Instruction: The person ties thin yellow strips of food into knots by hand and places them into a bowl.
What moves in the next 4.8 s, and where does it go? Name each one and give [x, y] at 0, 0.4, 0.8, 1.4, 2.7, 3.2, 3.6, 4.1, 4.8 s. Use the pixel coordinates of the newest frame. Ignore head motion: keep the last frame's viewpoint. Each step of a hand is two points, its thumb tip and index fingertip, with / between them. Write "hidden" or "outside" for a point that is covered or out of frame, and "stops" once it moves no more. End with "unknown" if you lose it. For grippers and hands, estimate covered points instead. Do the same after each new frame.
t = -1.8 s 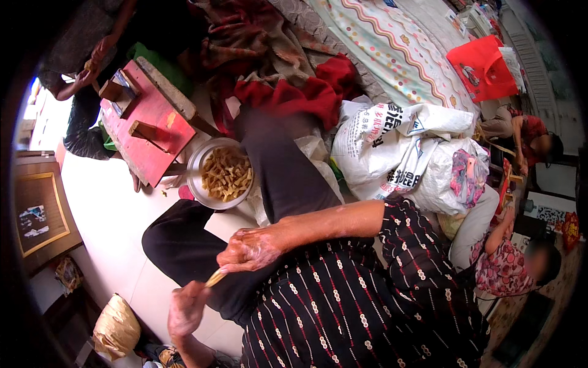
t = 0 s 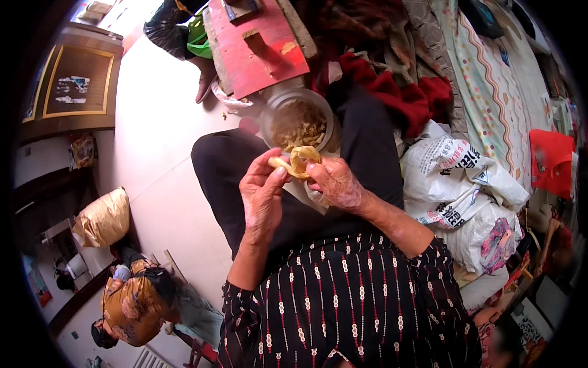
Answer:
long thin yellow food strip: [300, 162] [301, 167] [296, 171] [298, 183] [292, 211] [290, 192] [315, 194] [270, 199] [266, 63]
left hand: [283, 170]/[277, 152] [296, 178]/[296, 162] [290, 179]/[294, 168] [294, 191]/[294, 177] [259, 224]/[271, 237] [286, 215]/[278, 176] [295, 209]/[299, 201] [237, 214]/[236, 207] [247, 69]/[245, 74]
right hand: [309, 163]/[301, 173] [304, 182]/[304, 181] [303, 188]/[297, 180] [306, 189]/[301, 181] [322, 200]/[320, 198] [317, 191]/[321, 196] [329, 197]/[333, 199] [306, 197]/[304, 193] [282, 63]/[285, 73]

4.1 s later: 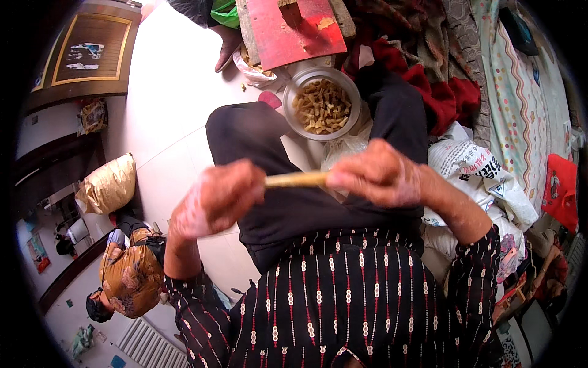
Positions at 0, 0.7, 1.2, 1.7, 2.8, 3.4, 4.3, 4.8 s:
long thin yellow food strip: [299, 179] [306, 34] [310, 28] [337, 47] [287, 194] [291, 208] [308, 141] [328, 141]
left hand: [259, 192]/[259, 184] [284, 37]/[281, 43] [289, 28]/[287, 34] [294, 61]/[286, 67] [257, 187]/[259, 184] [277, 212]/[282, 203] [302, 166]/[313, 151] [322, 173]/[333, 161]
right hand: [339, 183]/[336, 178] [324, 36]/[326, 47] [324, 31]/[329, 41] [347, 52]/[354, 65] [313, 198]/[314, 198] [301, 210]/[312, 205] [316, 180]/[319, 173] [336, 154]/[324, 168]

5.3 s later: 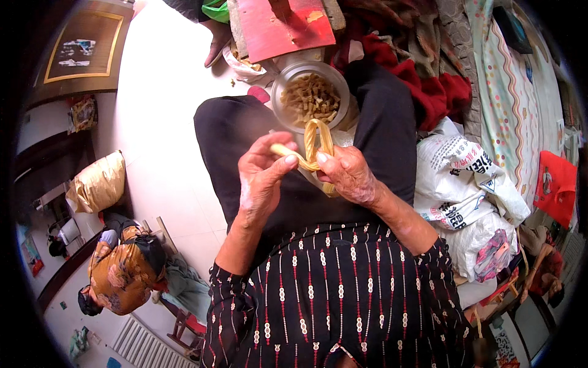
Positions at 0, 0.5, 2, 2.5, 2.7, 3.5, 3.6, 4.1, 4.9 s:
long thin yellow food strip: [314, 147] [311, 149] [305, 163] [308, 149] [312, 152] [317, 173] [311, 175] [313, 170] [314, 193]
left hand: [294, 161]/[288, 137] [303, 158]/[309, 145] [278, 165]/[288, 169] [294, 181]/[281, 123] [294, 178]/[299, 124] [280, 184]/[279, 180] [273, 187]/[273, 183] [296, 194]/[288, 180] [273, 187]/[273, 197]
right hand: [318, 157]/[317, 167] [313, 171]/[315, 171] [329, 172]/[335, 160] [332, 159]/[333, 159] [330, 160]/[338, 161] [355, 175]/[354, 172] [352, 177]/[351, 173] [350, 169]/[350, 167] [355, 196]/[353, 189]

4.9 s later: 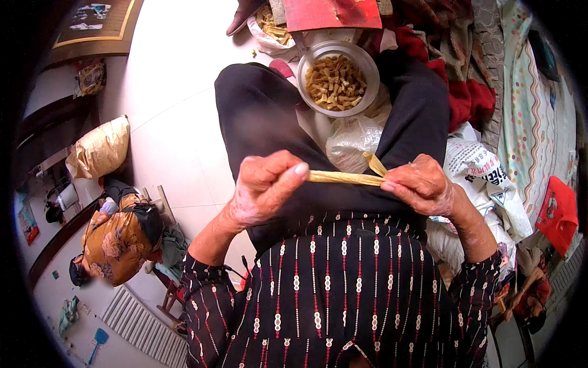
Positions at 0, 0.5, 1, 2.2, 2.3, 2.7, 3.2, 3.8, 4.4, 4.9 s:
long thin yellow food strip: [345, 178] [346, 159] [344, 162] [350, 6] [350, 2] outside [378, 13] [357, 115] [329, 180] [309, 125]
left hand: [302, 164]/[299, 176] [285, 145]/[293, 170] [280, 154]/[280, 178] [316, 5]/[311, 12] [318, 0]/[313, 7] outside [317, 9]/[308, 18] [329, 111]/[339, 82] [306, 191]/[288, 191] [289, 133]/[305, 123]
right hand: [388, 186]/[386, 179] [393, 169]/[391, 162] [393, 174]/[392, 168] [377, 12]/[382, 26] [377, 7]/[383, 21] [380, 0]/[388, 15] [394, 22]/[397, 36] [383, 131]/[377, 128] [353, 182]/[351, 179] [333, 150]/[329, 157]

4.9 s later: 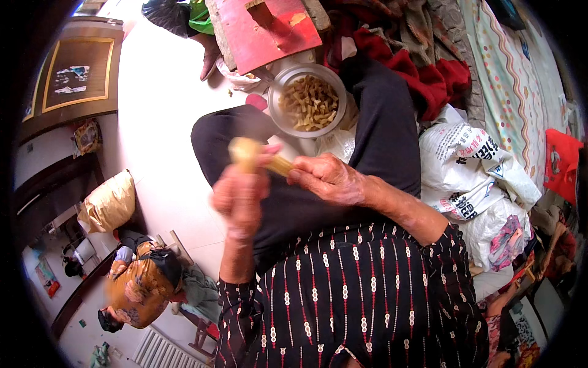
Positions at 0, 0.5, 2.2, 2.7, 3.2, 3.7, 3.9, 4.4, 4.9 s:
long thin yellow food strip: [266, 159] [300, 147] [299, 170] [308, 166] [317, 178] [313, 174] [311, 170] [330, 166] [329, 192]
left hand: [248, 172]/[259, 160] [301, 179]/[310, 158] [289, 166]/[303, 154] [307, 168]/[319, 164] [296, 182]/[308, 187] [287, 186]/[295, 194] [287, 184]/[292, 181] [315, 181]/[318, 163] [293, 211]/[294, 206]
right hand: [295, 175]/[296, 181] [311, 159]/[316, 175] [313, 178]/[309, 171] [322, 169]/[324, 156] [336, 187]/[336, 165] [348, 176]/[345, 169] [342, 173]/[343, 169] [337, 172]/[342, 173] [357, 186]/[356, 185]

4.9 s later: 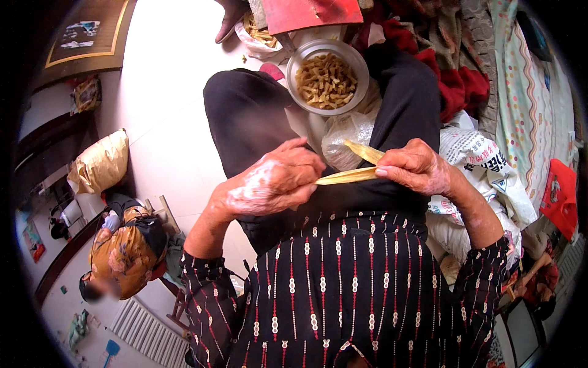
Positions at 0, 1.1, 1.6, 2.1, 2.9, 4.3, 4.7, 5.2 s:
long thin yellow food strip: [351, 175] [328, 56] [328, 3] [333, 2] [343, 127] [304, 149] [281, 80] [326, 92]
left hand: [309, 190]/[311, 184] [282, 53]/[283, 57] outside/[295, 6] outside/[297, 1] [310, 130]/[314, 94] [270, 161]/[254, 173] [254, 85]/[273, 61] [325, 122]/[332, 110]
right hand: [382, 174]/[380, 172] [368, 63]/[371, 72] [358, 6]/[368, 21] [359, 7]/[363, 20] [368, 138]/[369, 144] [335, 144]/[342, 159] [304, 88]/[306, 108] [330, 102]/[336, 134]

